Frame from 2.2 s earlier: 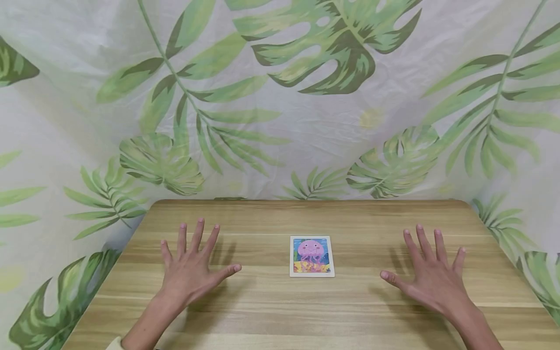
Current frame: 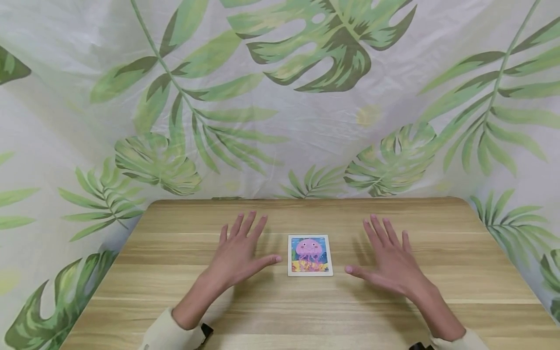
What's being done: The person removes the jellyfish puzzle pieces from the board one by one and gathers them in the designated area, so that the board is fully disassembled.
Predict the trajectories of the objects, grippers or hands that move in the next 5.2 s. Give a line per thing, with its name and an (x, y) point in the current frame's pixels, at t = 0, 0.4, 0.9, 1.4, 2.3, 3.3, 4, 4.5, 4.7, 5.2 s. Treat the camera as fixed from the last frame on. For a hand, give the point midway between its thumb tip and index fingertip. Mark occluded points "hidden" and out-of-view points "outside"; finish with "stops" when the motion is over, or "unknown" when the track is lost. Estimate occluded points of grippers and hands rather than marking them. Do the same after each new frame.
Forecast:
left hand: (263, 235) (272, 240) (280, 260) (284, 272) (279, 278) unknown
right hand: (345, 241) (334, 240) (319, 239) (303, 239) (288, 239) stops

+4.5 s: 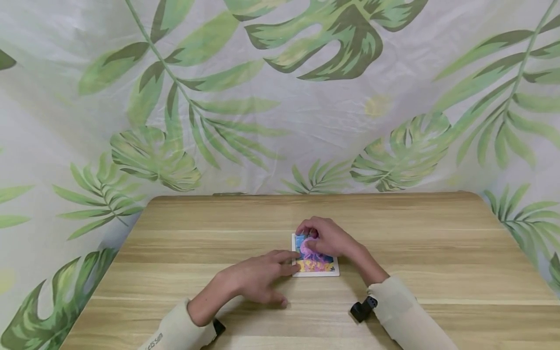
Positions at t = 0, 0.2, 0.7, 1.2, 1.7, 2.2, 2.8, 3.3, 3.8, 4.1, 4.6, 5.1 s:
blue and pink corner puzzle piece: (300, 240) (300, 240) (300, 240) (303, 240) (321, 240) (341, 239) (350, 238) (351, 239) (351, 238) (350, 238) hidden hidden
right hand: (291, 238) (292, 238) (292, 237) (295, 236) (312, 235) (332, 234) (340, 233) (341, 234) (341, 234) (337, 234) (318, 236) (307, 240)

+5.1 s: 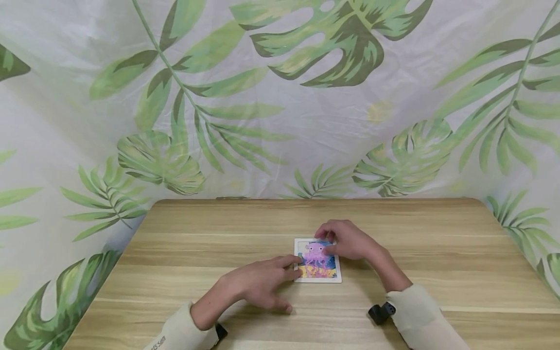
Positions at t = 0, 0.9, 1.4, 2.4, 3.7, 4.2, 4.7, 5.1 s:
pink puzzle piece with jellyfish eyes: (316, 247) (316, 247) (315, 246) (315, 246) (315, 246) (323, 243) (352, 243) (365, 245)
right hand: (309, 244) (306, 246) (306, 245) (305, 245) (307, 241) (314, 237) (341, 238) (354, 239)

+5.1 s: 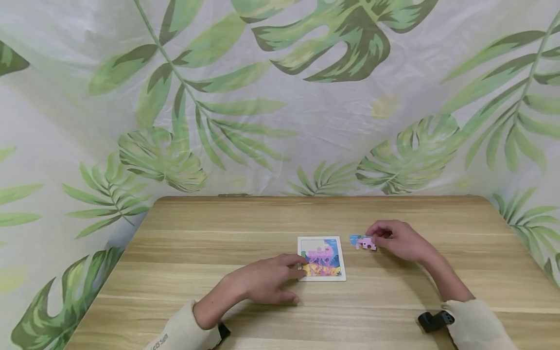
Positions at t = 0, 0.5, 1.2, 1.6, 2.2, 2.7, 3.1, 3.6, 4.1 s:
right hand: (357, 238) (365, 237) (361, 237) (361, 237) (360, 236) (360, 236) (357, 235) (337, 236) (328, 241)

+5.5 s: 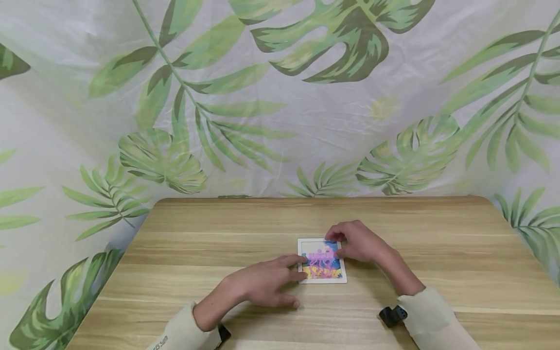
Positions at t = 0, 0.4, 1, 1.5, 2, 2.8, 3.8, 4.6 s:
darker blue and pink corner puzzle piece: (332, 246) (332, 247) (331, 246) (331, 246) (337, 244) (365, 245) (392, 246) (387, 243)
right hand: (319, 247) (319, 247) (319, 247) (322, 242) (325, 238) (352, 238) (377, 241) (375, 239)

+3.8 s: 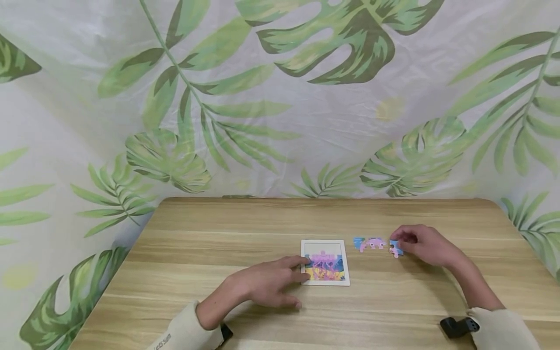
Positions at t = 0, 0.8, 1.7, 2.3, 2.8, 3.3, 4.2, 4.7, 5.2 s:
right hand: (381, 242) (379, 240) (377, 239) (377, 239) (366, 238) (345, 243) (319, 248) (305, 252) (304, 257)

